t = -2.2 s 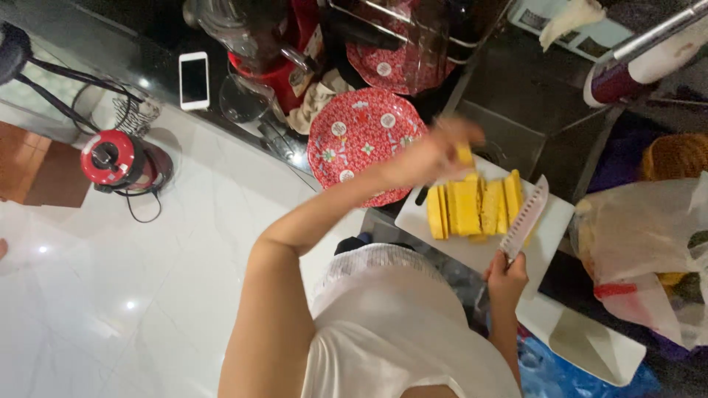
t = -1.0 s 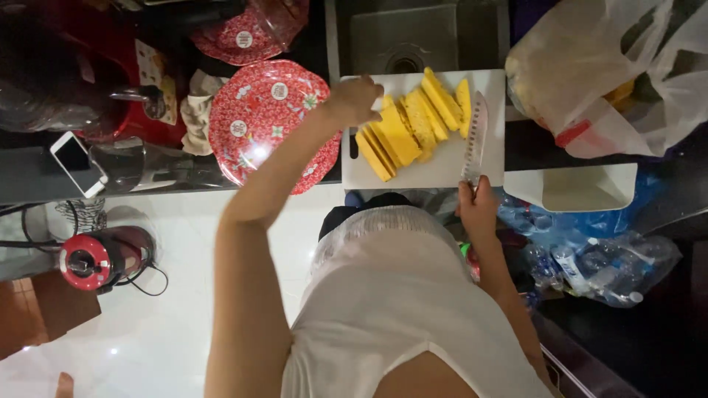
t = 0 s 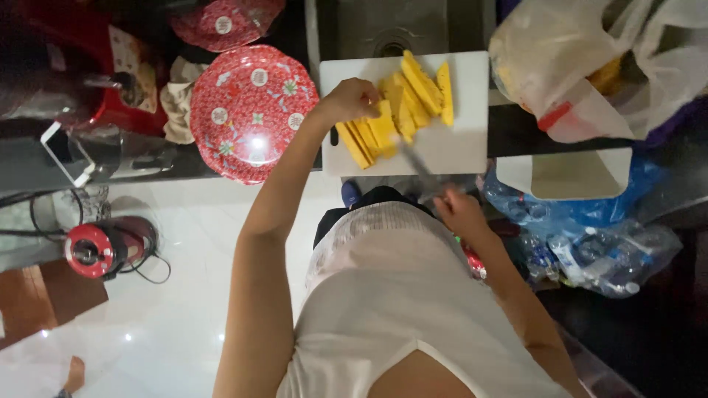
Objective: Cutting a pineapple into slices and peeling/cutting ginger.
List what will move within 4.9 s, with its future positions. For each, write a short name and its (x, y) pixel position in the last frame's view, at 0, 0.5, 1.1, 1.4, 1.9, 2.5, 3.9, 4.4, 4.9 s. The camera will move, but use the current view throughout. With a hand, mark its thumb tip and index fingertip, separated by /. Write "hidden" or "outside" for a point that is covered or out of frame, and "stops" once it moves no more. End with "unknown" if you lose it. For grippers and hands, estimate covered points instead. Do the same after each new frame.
large steel kitchen knife: (416, 163) (433, 138) (428, 152) (423, 158) (419, 184) (439, 149) (446, 138) (469, 108) (271, 103)
long pineapple strip: (383, 128) (415, 113) (421, 119) (420, 125) (417, 142) (404, 175) (411, 154) (413, 146) (381, 165)
long pineapple strip: hidden hidden hidden hidden (474, 154) (474, 154) (449, 171) (376, 182) (376, 182)
left hand: (374, 117)/(373, 102) (418, 132)/(423, 111) (420, 136)/(424, 114) (415, 137)/(421, 121) (424, 157)/(432, 139) (415, 137)/(444, 118) (437, 184)/(437, 171) (407, 168)/(413, 151) (253, 181)/(242, 177)
right hand: (435, 201)/(446, 200) (426, 191)/(437, 181) (423, 194)/(436, 183) (422, 203)/(432, 194) (423, 212)/(428, 204) (451, 168)/(458, 161) (460, 176)/(470, 169) (461, 153)/(473, 146) (311, 138)/(294, 110)

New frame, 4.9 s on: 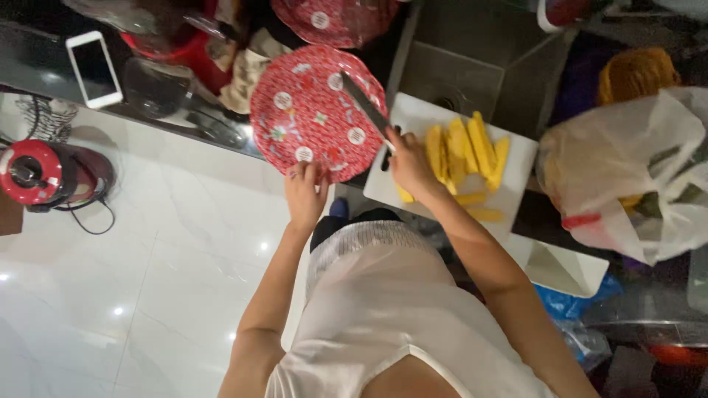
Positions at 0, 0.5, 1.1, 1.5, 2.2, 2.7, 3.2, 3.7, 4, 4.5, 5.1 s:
large steel kitchen knife: (367, 108) (309, 66) (342, 126) stops
knobby ginger root: hidden hidden hidden hidden hidden (665, 273) (634, 269) (640, 267) (665, 277) (689, 300) (595, 107)
left hand: (326, 174)/(319, 167) (297, 147)/(293, 128) (255, 83)/(246, 86) (538, 194)/(557, 193) (620, 237)/(676, 245) (617, 243)/(658, 253) (600, 252)/(640, 265) (593, 255)/(623, 265) (596, 270)/(628, 280) (638, 278)/(693, 273) (582, 126)/(576, 106)
right hand: (394, 156)/(391, 125) (338, 114)/(331, 87) (464, 189)/(473, 175) (644, 307)/(658, 304) (658, 274)/(675, 284) (647, 280)/(661, 288) (647, 266)/(656, 263) (647, 259)/(640, 263) (652, 276)/(677, 274) (667, 307)/(697, 304) (600, 145)/(616, 132)

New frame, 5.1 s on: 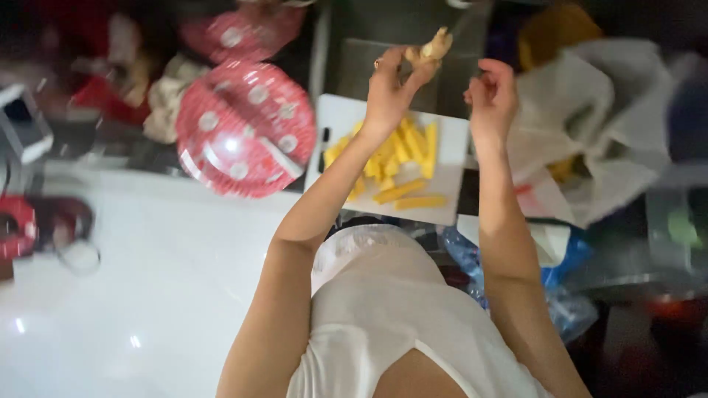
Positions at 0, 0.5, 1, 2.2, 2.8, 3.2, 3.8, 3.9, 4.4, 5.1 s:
large steel kitchen knife: (254, 135) (248, 130) (352, 60) (342, 52) (446, 67) (635, 197) outside outside outside outside
knobby ginger root: (431, 49) (290, 70) (318, 72) (366, 86) (437, 108) (578, 215) (661, 200) (666, 205) (696, 254) outside
left hand: (428, 70)/(417, 54) (297, 91)/(280, 75) (316, 87)/(315, 76) (361, 100)/(353, 85) (431, 121)/(436, 97) (560, 216)/(577, 206) (647, 209)/(643, 196) (654, 214)/(661, 194) (678, 262)/(695, 247) outside
right hand: (474, 82)/(482, 65) (285, 167)/(280, 135) (382, 111)/(384, 82) (369, 117)/(384, 76) (440, 130)/(461, 99) (567, 226)/(574, 211) (636, 236)/(674, 207) (645, 231)/(670, 208) (672, 272)/(681, 248) outside

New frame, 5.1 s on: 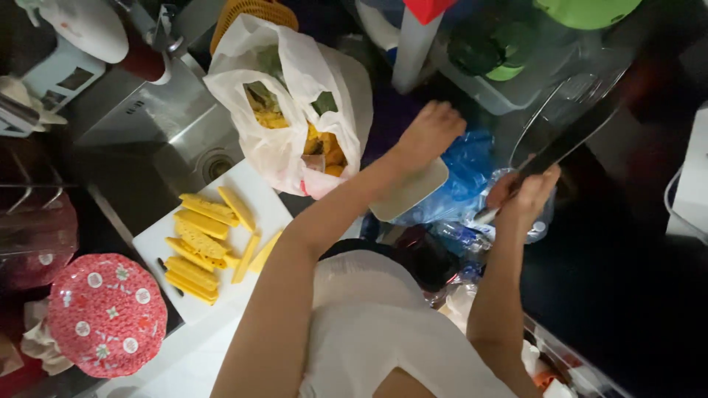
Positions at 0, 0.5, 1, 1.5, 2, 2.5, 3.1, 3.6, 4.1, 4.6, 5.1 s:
large steel kitchen knife: (548, 158) (488, 152) (244, 150) (169, 177) (133, 201) (176, 174) (167, 171) (161, 164) (123, 207) (120, 200) (155, 163)
knobby ginger root: (404, 120) (426, 77) hidden hidden hidden hidden hidden hidden hidden hidden hidden
small ginger piece: hidden hidden (268, 170) (186, 189) (163, 192) (172, 182) (173, 183) (171, 187) (153, 186) (147, 186) (158, 183)
left hand: (453, 132)/(455, 128) (446, 112)/(452, 94) (270, 175)/(269, 162) (177, 194)/(178, 188) (170, 200)/(155, 188) (173, 192)/(165, 179) (172, 193)/(167, 180) (168, 196)/(164, 184) (158, 199)/(152, 192) (153, 200)/(149, 193) (151, 191)/(152, 178)
right hand: (536, 174)/(537, 156) (478, 176)/(476, 162) (270, 162)/(289, 195) (182, 183)/(184, 189) (157, 218)/(150, 184) (184, 176)/(205, 189) (175, 179)/(190, 179) (171, 176)/(169, 170) (160, 220)/(135, 188) (161, 211)/(138, 190) (164, 176)/(158, 152)

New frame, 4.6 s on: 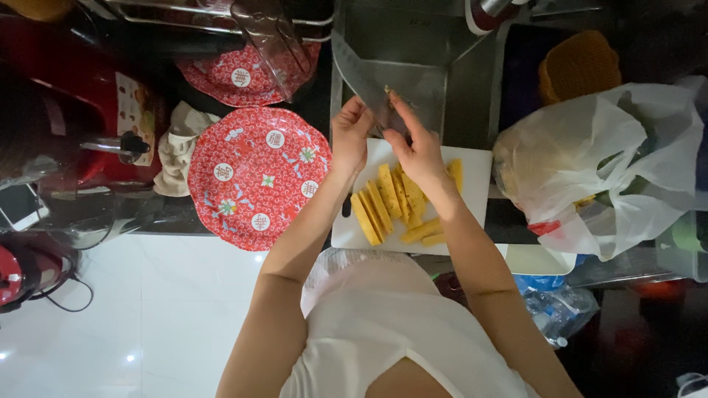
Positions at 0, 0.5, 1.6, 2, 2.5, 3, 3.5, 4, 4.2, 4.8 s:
large steel kitchen knife: (365, 86) (421, 86) (369, 81) (380, 78) (388, 85) (399, 93) (366, 93) (361, 92) (366, 89) (369, 84)
left hand: (375, 108)/(379, 99) (376, 96)/(384, 84) (381, 99)/(383, 90) (381, 98)/(384, 91) (387, 97)/(395, 89) (371, 98)/(376, 78) (371, 101)/(378, 95) (372, 102)/(378, 93) (371, 102)/(377, 94) (373, 100)/(384, 98)
right hand: (387, 132)/(398, 100) (422, 108)/(429, 77) (390, 128)/(398, 91) (394, 131)/(399, 93) (399, 125)/(403, 96) (407, 123)/(413, 87) (386, 137)/(400, 93) (385, 135)/(396, 97) (386, 135)/(399, 96) (390, 134)/(403, 88)

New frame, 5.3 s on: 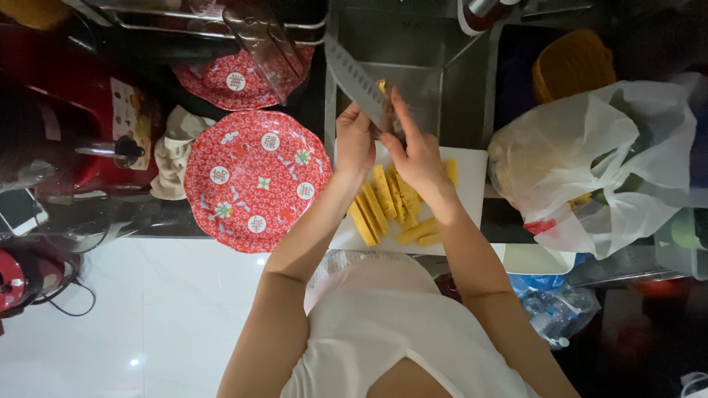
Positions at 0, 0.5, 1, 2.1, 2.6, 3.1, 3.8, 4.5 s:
large steel kitchen knife: (361, 88) (366, 78) (352, 87) (380, 86) (362, 87) (361, 83) (358, 79) (373, 76)
left hand: (371, 103)/(378, 92) (369, 101)/(380, 98) (366, 94)/(372, 85) (369, 93)/(373, 80) (369, 88)/(373, 62) (371, 84)/(382, 69) (368, 93)/(374, 77) (369, 95)/(374, 73)
right hand: (382, 136)/(399, 92) (385, 127)/(392, 91) (380, 130)/(396, 78) (389, 117)/(393, 80) (383, 138)/(395, 88) (383, 130)/(398, 85) (378, 125)/(391, 84) (387, 118)/(397, 76)

